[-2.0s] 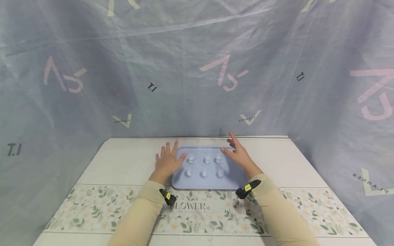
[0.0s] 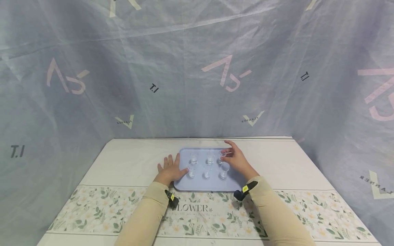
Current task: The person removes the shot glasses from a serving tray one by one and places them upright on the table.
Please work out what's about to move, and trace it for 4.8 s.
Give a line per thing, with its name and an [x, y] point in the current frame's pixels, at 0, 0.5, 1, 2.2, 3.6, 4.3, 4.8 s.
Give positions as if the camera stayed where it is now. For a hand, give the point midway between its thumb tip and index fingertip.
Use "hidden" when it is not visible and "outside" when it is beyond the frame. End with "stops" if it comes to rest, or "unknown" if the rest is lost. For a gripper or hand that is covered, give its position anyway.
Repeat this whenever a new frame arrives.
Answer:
clear shot glass: [222, 159] [222, 158] [223, 157] [233, 153] [250, 152] stops
right hand: [223, 150] [224, 148] [224, 146] [234, 144] [250, 144] stops

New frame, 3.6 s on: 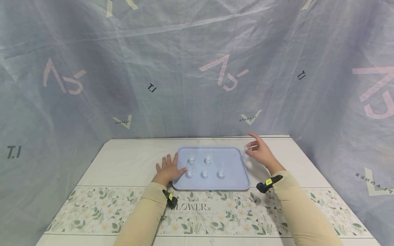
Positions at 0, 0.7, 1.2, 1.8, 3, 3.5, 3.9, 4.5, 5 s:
right hand: [248, 143] [249, 144] [249, 145] [249, 147] [247, 144] [233, 149] [226, 157] [223, 163] [223, 162]

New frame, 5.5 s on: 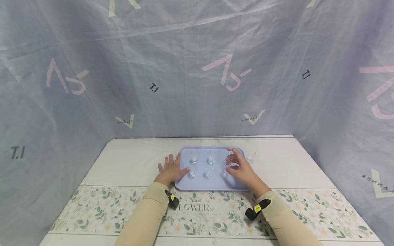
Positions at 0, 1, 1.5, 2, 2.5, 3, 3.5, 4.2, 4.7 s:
clear shot glass: [226, 170] [237, 170] [244, 168] [251, 168] [256, 167] [259, 164] [260, 160] stops
right hand: [228, 159] [238, 158] [246, 157] [253, 158] [259, 158] [263, 155] [264, 151] stops

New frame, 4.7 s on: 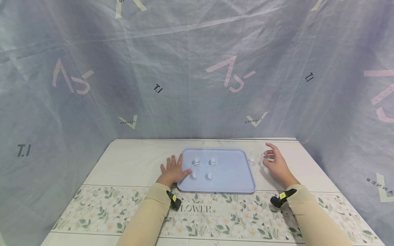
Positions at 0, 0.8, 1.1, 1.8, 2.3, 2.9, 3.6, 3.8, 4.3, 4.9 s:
right hand: [267, 152] [267, 151] [266, 148] [249, 140] [232, 143] [219, 150] [215, 151] stops

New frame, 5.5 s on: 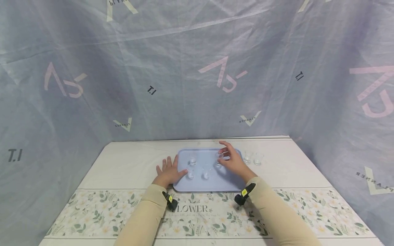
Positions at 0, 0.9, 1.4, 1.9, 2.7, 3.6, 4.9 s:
clear shot glass: [219, 162] [231, 164] [238, 165] [245, 167] [250, 166] [252, 168] [252, 169]
right hand: [219, 152] [231, 154] [239, 154] [245, 155] [252, 155] stops

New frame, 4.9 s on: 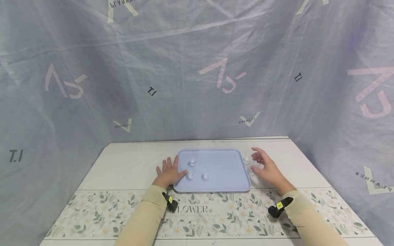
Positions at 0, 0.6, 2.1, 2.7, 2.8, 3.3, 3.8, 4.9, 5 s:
clear shot glass: [205, 174] [205, 174] [205, 174] [207, 173] [207, 173] [207, 172] [213, 172] [232, 175] [233, 175]
right hand: [253, 158] [244, 151] [211, 163] [207, 166] [207, 165] [208, 163] [213, 163] [233, 166] [234, 166]

